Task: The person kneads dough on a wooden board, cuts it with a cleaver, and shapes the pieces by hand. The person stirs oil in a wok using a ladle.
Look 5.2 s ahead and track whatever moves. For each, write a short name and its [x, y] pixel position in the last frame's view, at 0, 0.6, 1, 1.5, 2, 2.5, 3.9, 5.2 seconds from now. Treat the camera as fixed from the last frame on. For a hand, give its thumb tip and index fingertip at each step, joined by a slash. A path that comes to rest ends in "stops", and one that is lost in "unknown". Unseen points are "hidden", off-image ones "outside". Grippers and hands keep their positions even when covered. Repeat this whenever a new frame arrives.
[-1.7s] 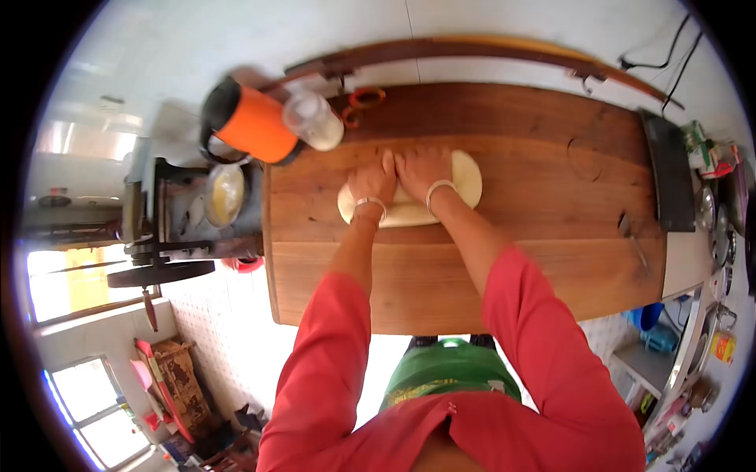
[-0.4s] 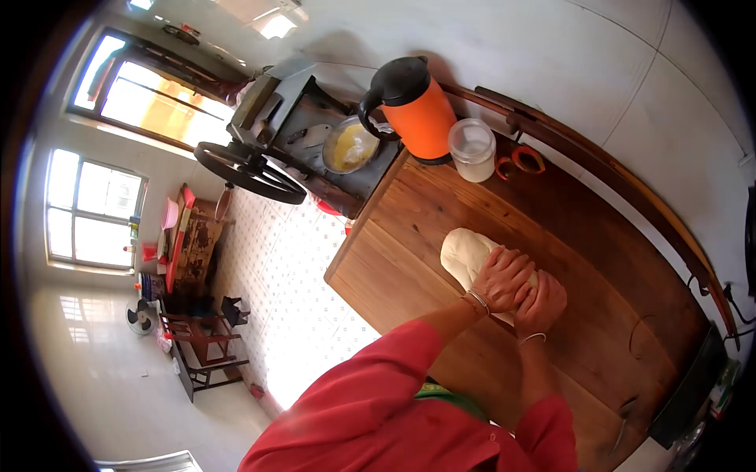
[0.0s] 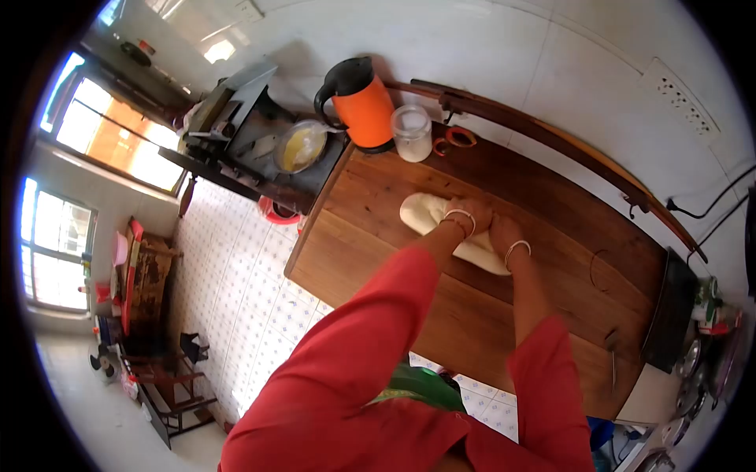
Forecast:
pale dough log: [458, 234] [455, 278] [463, 270] [463, 309] [465, 324] [468, 301] [453, 319] [473, 269]
left hand: [490, 232]/[480, 235] [491, 248]/[484, 250] [497, 229]/[488, 232] [464, 265]/[462, 260] [447, 316]/[449, 299] [466, 269]/[465, 265] [428, 294]/[423, 284] [467, 220]/[460, 227]
right hand: [497, 227]/[495, 233] [499, 255]/[497, 253] [506, 241]/[505, 239] [492, 295]/[490, 297] [456, 333]/[468, 322] [482, 287]/[486, 287] [424, 320]/[438, 309] [475, 228]/[475, 236]

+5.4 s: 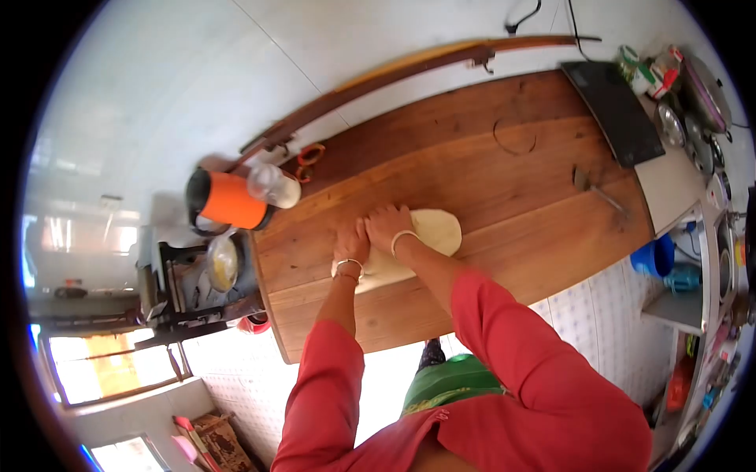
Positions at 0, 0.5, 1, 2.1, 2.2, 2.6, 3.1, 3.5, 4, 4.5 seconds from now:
pale dough log: [398, 249] [411, 286] [401, 251] [387, 233] [387, 235] [387, 273] [388, 259] [382, 238] [391, 234] [392, 234]
left hand: [362, 222]/[359, 224] [416, 289]/[410, 275] [401, 239]/[392, 226] [373, 185]/[375, 196] [372, 189]/[375, 200] [369, 263]/[368, 269] [381, 275]/[371, 256] [366, 231]/[366, 223] [361, 213]/[364, 220] [364, 267]/[368, 270]
right hand: [365, 208]/[372, 212] [431, 289]/[427, 272] [411, 238]/[406, 220] [393, 184]/[397, 190] [392, 184]/[400, 192] [380, 256]/[389, 258] [392, 272]/[386, 253] [383, 230]/[381, 216] [380, 209]/[382, 208] [374, 207]/[381, 216]

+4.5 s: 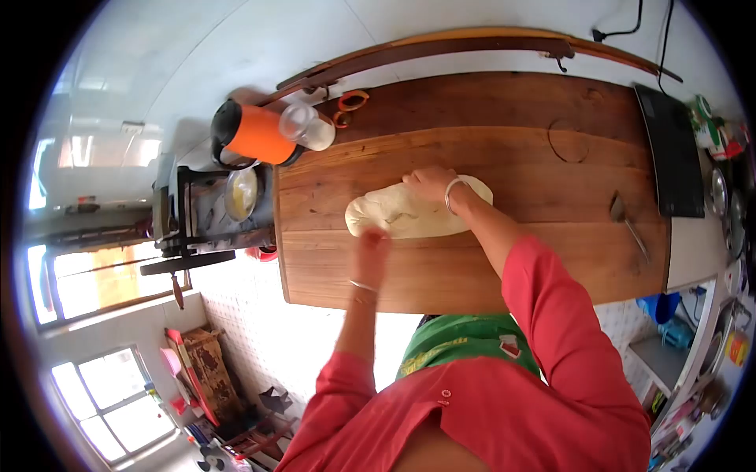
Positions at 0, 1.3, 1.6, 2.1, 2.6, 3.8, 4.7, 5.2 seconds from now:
pale dough log: [418, 209] [397, 264] [411, 250] [421, 243] [421, 304] [418, 252] [394, 268] [382, 271]
left hand: [383, 234]/[386, 236] [400, 233]/[399, 237] [411, 205]/[409, 212] [412, 191]/[406, 199] [410, 284]/[407, 285] [416, 219]/[415, 219] [393, 233]/[394, 241] [364, 269]/[365, 253]
right hand: [407, 179]/[412, 186] [417, 260]/[420, 249] [417, 235]/[423, 216] [423, 216]/[432, 206] [430, 300]/[437, 302] [428, 222]/[431, 225] [411, 241]/[420, 246] [382, 277]/[384, 261]

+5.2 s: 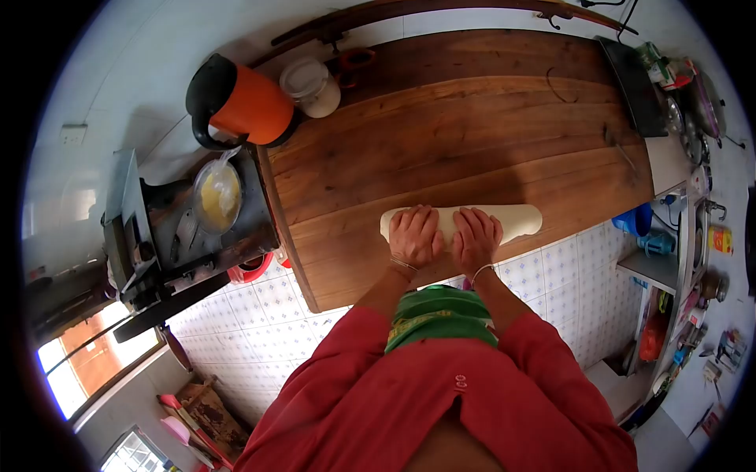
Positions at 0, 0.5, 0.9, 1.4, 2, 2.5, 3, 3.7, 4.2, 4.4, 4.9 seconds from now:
pale dough log: [459, 224] [460, 196] [461, 189] [458, 182] [467, 231] [464, 189] [462, 177] [466, 213] [470, 202] [472, 191] [474, 180]
left hand: [438, 228]/[434, 210] [432, 178]/[432, 172] [426, 157]/[427, 162] [424, 133]/[420, 142] [424, 229]/[422, 227] [419, 173]/[416, 167] [412, 147]/[413, 152] [442, 180]/[429, 187] [462, 211]/[459, 190] [465, 188]/[462, 170] [462, 157]/[460, 151]
right hand: [457, 232]/[458, 213] [454, 176]/[453, 168] [452, 157]/[453, 161] [453, 130]/[456, 139] [432, 233]/[433, 222] [429, 177]/[429, 164] [426, 147]/[430, 153] [464, 180]/[468, 180] [467, 208]/[472, 190] [469, 188]/[471, 170] [472, 155]/[470, 153]

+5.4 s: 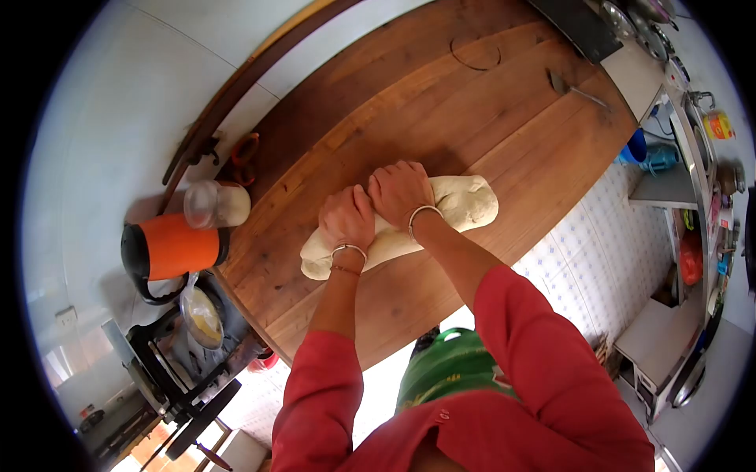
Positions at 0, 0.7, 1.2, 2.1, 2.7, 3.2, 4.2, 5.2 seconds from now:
pale dough log: [399, 225] [411, 257] [405, 235] [391, 210] [407, 253] [403, 228] [395, 201] [406, 213]
left hand: [360, 186]/[357, 194] [427, 284]/[415, 260] [402, 199]/[399, 194] [386, 165]/[378, 171] [456, 245]/[442, 223] [421, 181]/[412, 172] [410, 172]/[405, 183] [350, 203]/[350, 206]
right hand: [372, 180]/[379, 183] [440, 275]/[440, 253] [422, 198]/[421, 188] [407, 152]/[412, 154] [469, 237]/[463, 218] [436, 168]/[433, 168] [425, 163]/[431, 170] [366, 189]/[368, 185]

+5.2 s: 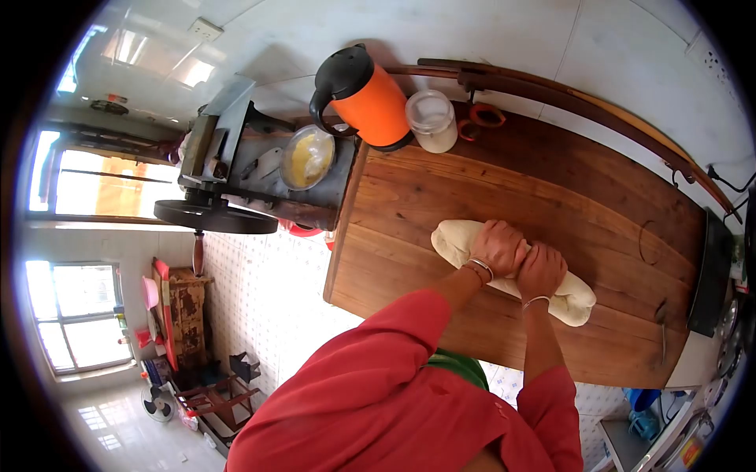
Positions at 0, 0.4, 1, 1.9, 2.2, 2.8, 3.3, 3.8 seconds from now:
pale dough log: [513, 270] [514, 262] [524, 238] stops
cleaver with wooden handle: hidden hidden hidden [182, 173] [187, 169] [212, 183] [340, 217] [524, 261]
left hand: [521, 243]/[517, 244] [529, 219]/[521, 226] [413, 265]/[422, 267] [259, 200]/[268, 197] [260, 175]/[268, 171] [229, 189]/[241, 174] [384, 268]/[403, 258] [492, 286]/[493, 277]
right hand: [535, 247]/[535, 244] [542, 229]/[540, 235] [508, 276]/[507, 266] [202, 176]/[204, 162] [208, 173]/[210, 157] [244, 225]/[237, 197] [393, 280]/[388, 245] [555, 314]/[560, 299]

